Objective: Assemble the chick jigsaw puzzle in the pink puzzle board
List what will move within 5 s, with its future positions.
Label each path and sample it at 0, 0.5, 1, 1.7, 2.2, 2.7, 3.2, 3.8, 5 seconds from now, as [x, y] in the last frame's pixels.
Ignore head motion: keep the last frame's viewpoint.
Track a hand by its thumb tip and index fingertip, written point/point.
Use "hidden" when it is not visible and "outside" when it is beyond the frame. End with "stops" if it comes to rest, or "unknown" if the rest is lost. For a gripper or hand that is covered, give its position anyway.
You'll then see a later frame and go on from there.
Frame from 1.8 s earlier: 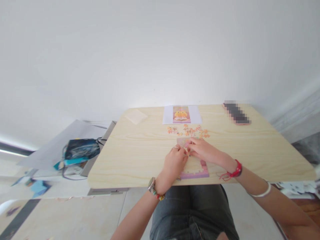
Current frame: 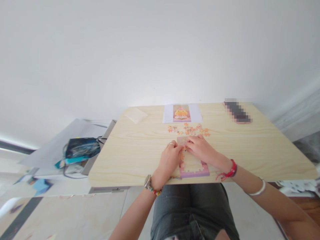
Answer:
yellow-orange jigsaw piece: hidden hidden hidden hidden hidden [202, 130] [202, 131] [194, 146] [195, 145]
left hand: [181, 150]/[183, 151] [180, 153]/[182, 152] [175, 145]/[178, 145] [172, 146]/[172, 148] [172, 146]/[172, 148] [175, 144]/[175, 145] [177, 146]/[178, 147] [190, 150]/[191, 148] [190, 146]/[190, 149]
right hand: [187, 148]/[188, 150] [189, 149]/[187, 151] [209, 129]/[206, 130] [182, 133]/[182, 133] [191, 127]/[188, 126] [202, 131]/[202, 131] [202, 133]/[203, 133] [196, 148]/[196, 147] [198, 148]/[196, 150]

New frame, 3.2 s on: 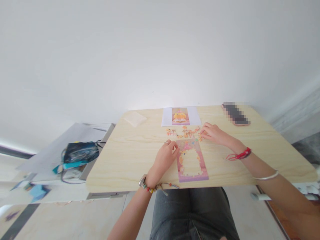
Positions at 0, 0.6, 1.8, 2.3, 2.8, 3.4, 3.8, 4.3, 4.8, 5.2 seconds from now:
yellow-orange jigsaw piece: [202, 134] [193, 149] stops
left hand: [176, 149]/[177, 150] [189, 154]/[191, 151] [189, 149]/[190, 152] [167, 146]/[167, 147] [168, 147]/[168, 149] [168, 147]/[168, 148] [168, 146]/[169, 147] [169, 147]/[170, 148] stops
right hand: [201, 135]/[202, 136] [195, 151]/[195, 150] [197, 151]/[195, 153] [192, 134]/[190, 137] [194, 136]/[192, 137] [198, 135]/[195, 136] [183, 136]/[182, 136] [183, 135]/[183, 135] [181, 137]/[182, 138] [186, 137]/[186, 137]

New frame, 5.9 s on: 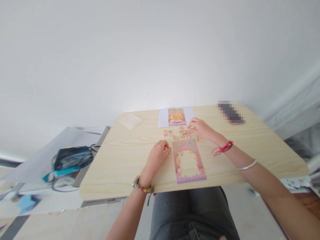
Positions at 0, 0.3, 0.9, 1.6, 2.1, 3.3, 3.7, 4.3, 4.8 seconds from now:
yellow-orange jigsaw piece: hidden [198, 139] [198, 139] [197, 138] [185, 135] [186, 150] stops
left hand: [168, 149]/[168, 150] [168, 148]/[168, 149] [167, 147]/[167, 149] [171, 146]/[173, 147] [186, 138]/[184, 143] [184, 152]/[185, 152] [183, 153]/[183, 153] [183, 153]/[183, 154] [182, 155]/[182, 158]
right hand: [189, 130]/[188, 131] [201, 131]/[199, 132] [198, 140]/[195, 139] [198, 138]/[199, 138] [191, 140]/[187, 141] [189, 151]/[187, 153] [189, 153]/[186, 153] [190, 153]/[188, 155] [190, 153]/[190, 155]

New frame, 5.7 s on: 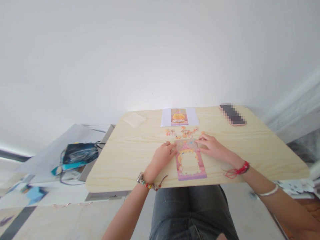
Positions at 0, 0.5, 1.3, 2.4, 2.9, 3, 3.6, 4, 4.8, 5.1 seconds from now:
yellow jigsaw piece with dark spot: hidden [204, 133] [203, 135] [191, 150] stops
left hand: [175, 151]/[176, 146] [169, 147]/[171, 143] [169, 149]/[171, 147] [180, 156]/[182, 153] [189, 162]/[191, 157] [189, 162]/[191, 158] [188, 161]/[190, 158] [179, 155]/[181, 149] [175, 152]/[176, 146] [170, 151]/[171, 144]
right hand: [198, 150]/[194, 143] [208, 135]/[206, 133] [204, 137]/[202, 136] [192, 151]/[194, 151] [195, 154]/[196, 154] [195, 154]/[196, 155] [198, 158]/[196, 157] [199, 154]/[195, 145] [199, 153]/[194, 143] [206, 138]/[203, 133]

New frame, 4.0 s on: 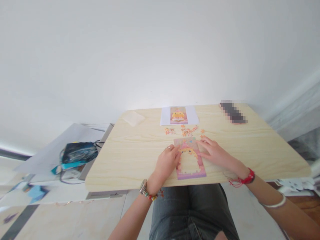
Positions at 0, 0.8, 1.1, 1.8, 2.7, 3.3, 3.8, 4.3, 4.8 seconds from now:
yellow jigsaw piece with dark spot: [167, 130] [167, 130] [167, 130] [168, 130] [183, 147] [182, 151] stops
left hand: [179, 153]/[181, 147] [174, 150]/[176, 145] [170, 150]/[171, 142] [158, 132]/[160, 129] [173, 154]/[176, 148] [176, 159]/[179, 155] stops
right hand: [199, 153]/[195, 143] [199, 151]/[194, 141] [206, 136]/[203, 132] [169, 129]/[170, 129] [185, 148]/[187, 148] [184, 153]/[186, 153] [186, 154]/[187, 155] [188, 156]/[186, 157] [188, 156]/[186, 157]

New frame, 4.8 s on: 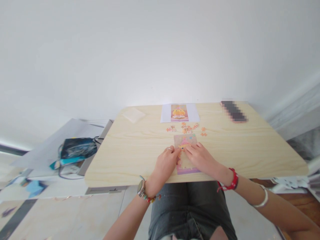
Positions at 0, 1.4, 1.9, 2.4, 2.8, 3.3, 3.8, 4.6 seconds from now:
yellow-orange jigsaw piece: hidden [184, 132] [184, 132] [184, 132] [184, 131] [186, 131] [190, 147] [187, 148]
left hand: [176, 157]/[180, 153] [175, 151]/[176, 148] [171, 150]/[172, 142] [168, 150]/[169, 145] [167, 150]/[168, 146] [169, 151]/[170, 146] [181, 154]/[183, 150] [185, 152]/[185, 152]
right hand: [188, 153]/[186, 154] [199, 151]/[196, 142] [209, 139]/[204, 135] [190, 129]/[187, 131] [184, 131]/[187, 132] [187, 135]/[188, 134] [191, 150]/[192, 149] [191, 150]/[190, 151]

